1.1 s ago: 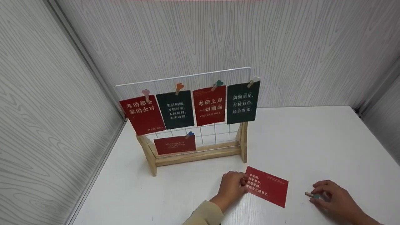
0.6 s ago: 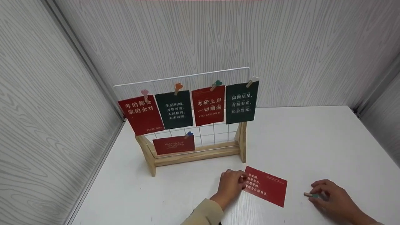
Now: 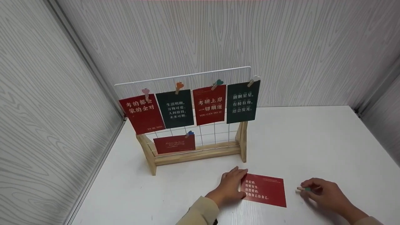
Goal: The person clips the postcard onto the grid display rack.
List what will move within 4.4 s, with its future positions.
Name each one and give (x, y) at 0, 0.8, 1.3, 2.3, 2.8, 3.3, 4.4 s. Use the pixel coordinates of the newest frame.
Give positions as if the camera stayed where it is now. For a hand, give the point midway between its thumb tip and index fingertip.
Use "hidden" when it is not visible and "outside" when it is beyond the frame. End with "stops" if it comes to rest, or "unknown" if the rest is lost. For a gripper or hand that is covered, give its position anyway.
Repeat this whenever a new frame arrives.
red postcard with white text: (264, 190) (261, 186) (248, 177) (222, 155) (219, 145) (218, 142) (218, 140)
small wooden clip with green heart: (304, 189) (282, 176) (268, 166) (242, 147) (238, 134) (235, 130) (231, 129)
left hand: (244, 178) (242, 176) (230, 166) (202, 146) (200, 138) (200, 135) (201, 134)
right hand: (299, 186) (278, 174) (265, 163) (243, 144) (239, 131) (236, 126) (231, 126)

